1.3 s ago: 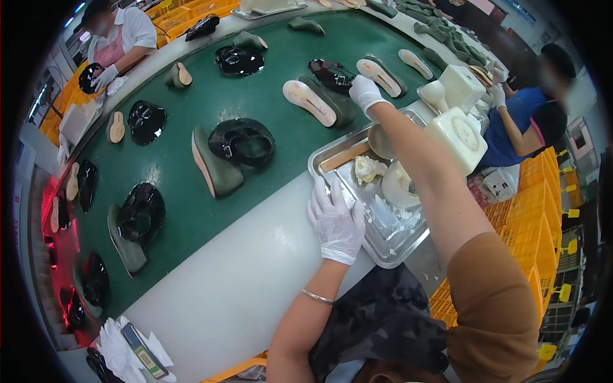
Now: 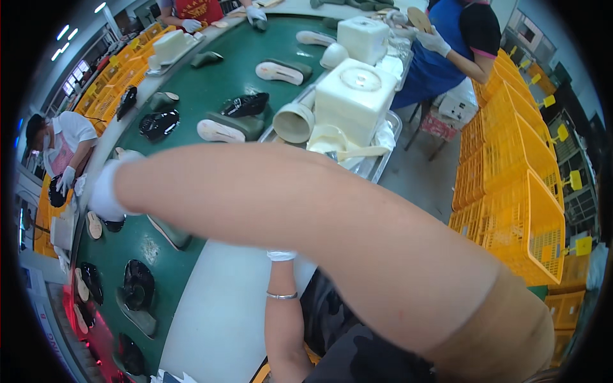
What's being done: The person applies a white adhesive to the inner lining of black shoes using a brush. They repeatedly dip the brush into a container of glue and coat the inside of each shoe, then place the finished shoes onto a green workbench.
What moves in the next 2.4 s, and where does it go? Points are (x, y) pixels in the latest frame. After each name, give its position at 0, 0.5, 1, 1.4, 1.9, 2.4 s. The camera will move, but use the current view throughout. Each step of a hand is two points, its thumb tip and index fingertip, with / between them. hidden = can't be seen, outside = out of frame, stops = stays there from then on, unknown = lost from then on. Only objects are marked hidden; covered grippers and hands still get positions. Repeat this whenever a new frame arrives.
left hand: (287, 203)/(258, 190) (289, 204)/(260, 189) (287, 202)/(256, 187) (290, 202)/(259, 187) (291, 212)/(277, 197) outside
right hand: (117, 217)/(110, 211) (231, 243)/(225, 229) (233, 244)/(227, 229) (233, 249)/(227, 230) (228, 242)/(224, 225) (225, 224)/(212, 203)

